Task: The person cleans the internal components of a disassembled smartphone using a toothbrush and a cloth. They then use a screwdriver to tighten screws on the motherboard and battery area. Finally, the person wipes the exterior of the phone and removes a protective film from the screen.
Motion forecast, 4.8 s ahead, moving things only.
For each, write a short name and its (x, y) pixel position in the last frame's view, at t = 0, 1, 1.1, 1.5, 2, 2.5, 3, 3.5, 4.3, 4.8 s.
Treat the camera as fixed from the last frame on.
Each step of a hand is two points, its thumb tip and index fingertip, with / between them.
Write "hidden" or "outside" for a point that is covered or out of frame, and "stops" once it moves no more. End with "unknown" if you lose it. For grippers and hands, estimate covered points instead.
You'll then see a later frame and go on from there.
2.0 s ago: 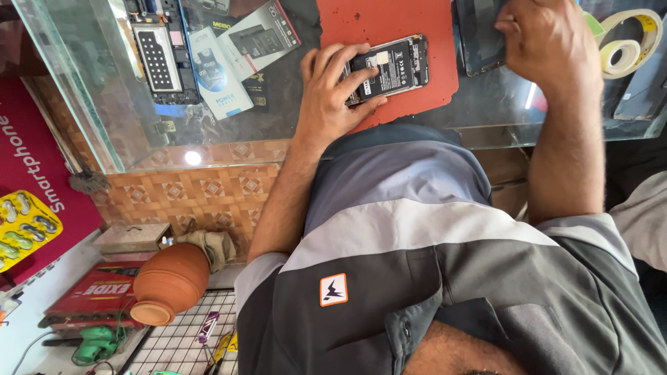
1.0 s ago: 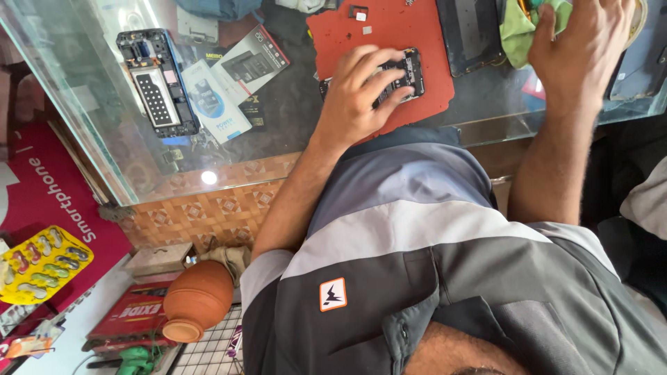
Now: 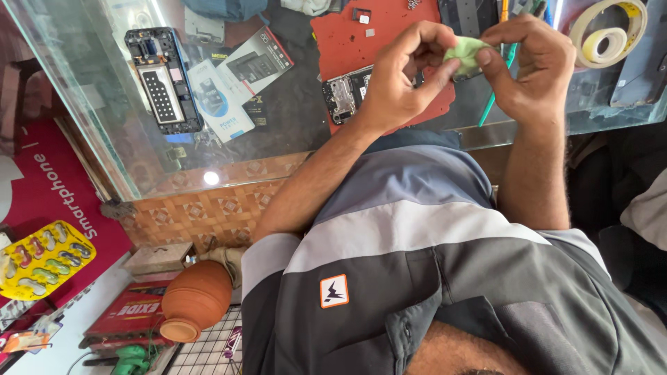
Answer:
green cleaning cloth: (466, 54) (441, 91) (435, 97) (439, 98) (444, 98) (496, 82) (504, 91) (507, 106) (472, 87) (504, 102)
left hand: (456, 66)/(452, 45) (434, 88)/(431, 78) (436, 82)/(429, 69) (426, 96)/(431, 83) (431, 74)/(427, 62) (448, 82)/(449, 72) (452, 98)/(444, 78) (457, 95)/(448, 94) (441, 73)/(447, 75) (432, 64)/(442, 71)
right hand: (483, 49)/(488, 41) (470, 90)/(478, 54) (448, 94)/(452, 67) (468, 81)/(465, 87) (451, 86)/(458, 71) (472, 78)/(479, 56) (468, 85)/(475, 76) (463, 86)/(467, 79) (451, 77)/(462, 65) (446, 82)/(453, 70)

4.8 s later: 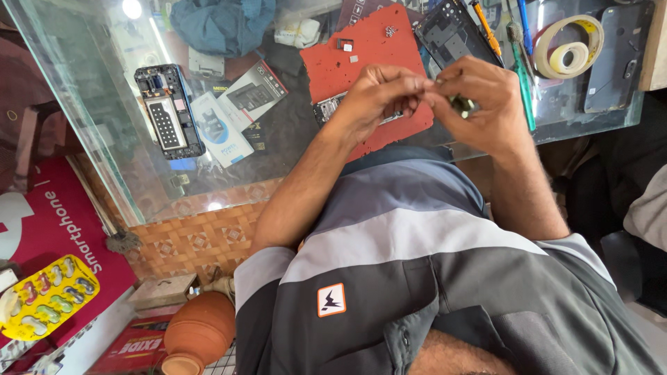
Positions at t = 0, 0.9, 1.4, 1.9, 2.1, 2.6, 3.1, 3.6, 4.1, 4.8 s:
green cleaning cloth: (463, 104) (482, 64) (474, 85) (452, 92) (438, 96) (426, 90) (450, 96) (450, 96) (441, 92) (426, 103)
purple phone back cover: (454, 36) (460, 58) (467, 61) (408, 101) (407, 111) (406, 99) (402, 111) (399, 110) (385, 115) (362, 132)
left hand: (417, 81)/(427, 87) (438, 22)/(430, 14) (448, 48)/(442, 30) (392, 74)/(390, 57) (401, 88)/(400, 64) (409, 98)/(411, 66) (394, 89)/(398, 75) (368, 120)/(409, 80) (365, 120)/(401, 93) (350, 129)/(391, 96)
right hand: (430, 97)/(435, 86) (469, 63)/(482, 55) (472, 57)/(473, 52) (435, 86)/(447, 74) (423, 89)/(430, 77) (429, 87)/(426, 73) (426, 91)/(445, 74) (429, 82)/(444, 75) (425, 85)/(432, 78) (411, 94)/(416, 85)

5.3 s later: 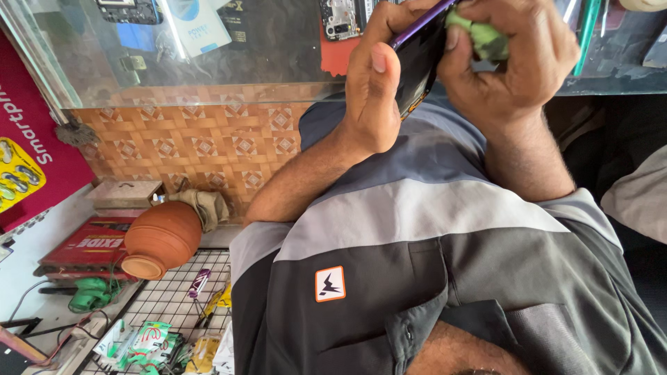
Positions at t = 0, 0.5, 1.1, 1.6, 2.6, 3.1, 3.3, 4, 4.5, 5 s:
green cleaning cloth: (482, 36) (492, 24) (475, 22) (461, 20) (441, 12) (434, 11) (425, 14) (416, 30) (419, 28) (420, 21)
purple phone back cover: (419, 57) (422, 55) (411, 58) (403, 60) (389, 55) (390, 57) (388, 58) (382, 60) stops
left hand: (376, 54)/(433, 24) (379, 50)/(436, 21) (375, 42)/(423, 19) (361, 41)/(407, 18) (341, 45)/(392, 20) (344, 42)/(394, 15) (343, 44)/(393, 14) (330, 38)/(379, 18) (326, 37)/(380, 27) (335, 47)/(387, 34)
right hand: (466, 22)/(480, 14) (468, 9)/(491, 9) (461, 11)/(476, 3) (449, 15)/(461, 7) (433, 9)/outside (430, 2)/outside (429, 4)/outside (425, 20)/(424, 8) (421, 17)/(423, 9) (415, 8)/(424, 0)

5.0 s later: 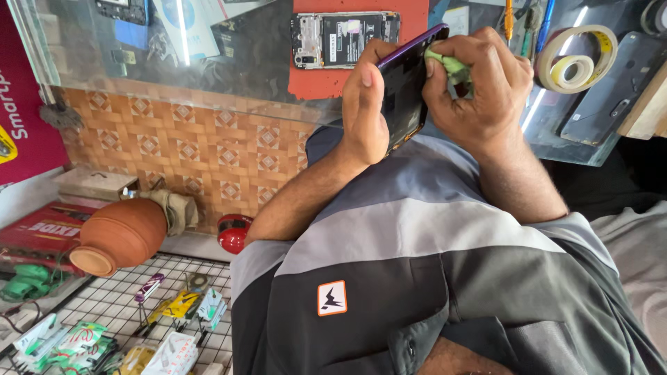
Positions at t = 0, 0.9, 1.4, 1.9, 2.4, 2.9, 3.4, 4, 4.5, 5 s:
green cleaning cloth: (450, 67) (446, 72) (484, 62) (505, 57) (551, 59) stops
purple phone back cover: (404, 90) (401, 93) (398, 90) (435, 255) (277, 88) (316, 99) (317, 84) (356, 73) (383, 76) (400, 69)
red work mat: (349, 42) (349, 42) (349, 42) (349, 42) (349, 42) (396, 39) (413, 43) (397, 49) stops
left hand: (367, 73)/(408, 73) (362, 70)/(402, 72) (338, 54)/(417, 42) (353, 226)/(445, 225) (234, 48)/(275, 36) (301, 62)/(321, 60) (285, 51)/(319, 37) (342, 44)/(360, 18) (346, 58)/(341, 33) (369, 63)/(364, 34)

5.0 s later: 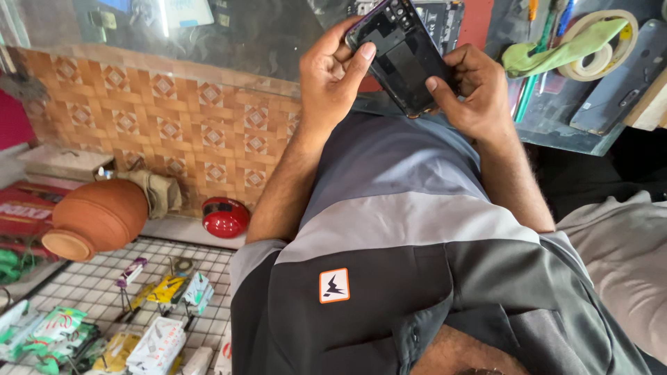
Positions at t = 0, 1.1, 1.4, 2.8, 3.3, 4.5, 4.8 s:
purple phone back cover: (401, 56) (304, 97) (306, 64) (388, 72) (357, 92) (396, 100) (378, 85)
smartphone body with exposed battery: (438, 25) (380, 40) (391, 42) (444, 27) (442, 48) (442, 37) (442, 37)
left hand: (369, 48)/(365, 17) (270, 54)/(274, 45) (258, 49)/(260, 37) (346, 65)/(331, 34) (309, 73)/(311, 32) (363, 90)/(365, 42) (336, 82)/(334, 34)
right hand: (431, 82)/(440, 68) (421, 63)/(430, 25) (405, 78)/(423, 2) (472, 52)/(469, 27) (470, 49)/(473, 28) (413, 74)/(418, 68) (459, 56)/(479, 21)

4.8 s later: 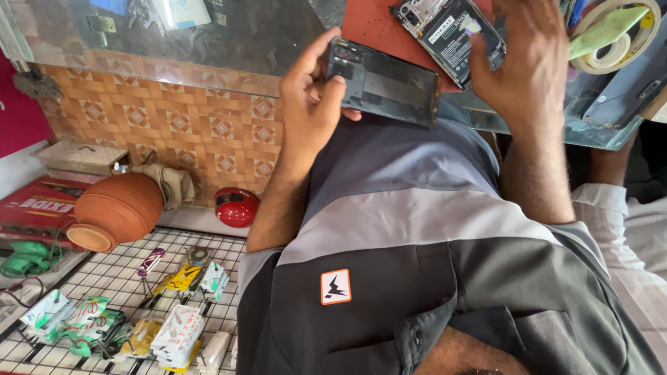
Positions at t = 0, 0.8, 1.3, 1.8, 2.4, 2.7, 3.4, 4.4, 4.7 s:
purple phone back cover: (382, 82) (367, 86) (386, 103) (385, 106) (383, 106) (387, 63) (385, 57) (393, 66) (401, 94)
smartphone body with exposed battery: (450, 33) (444, 36) (388, 81) (388, 82) (386, 81) (386, 88) (385, 85) (394, 88) (402, 106)
left hand: (338, 80)/(334, 29) (312, 66)/(325, 43) (324, 77)/(339, 48) (325, 70)/(339, 50) (341, 76)/(339, 47) (355, 90)/(355, 55) (357, 70)/(362, 53) (369, 91)/(369, 61) (385, 109)/(385, 85)
right hand: (468, 48)/(490, 10) (458, 48)/(475, 40) (402, 103)/(395, 87) (391, 108)/(387, 89) (387, 112)/(380, 89) (387, 73)/(388, 54) (386, 75)/(387, 53) (410, 123)/(421, 58) (423, 101)/(432, 86)

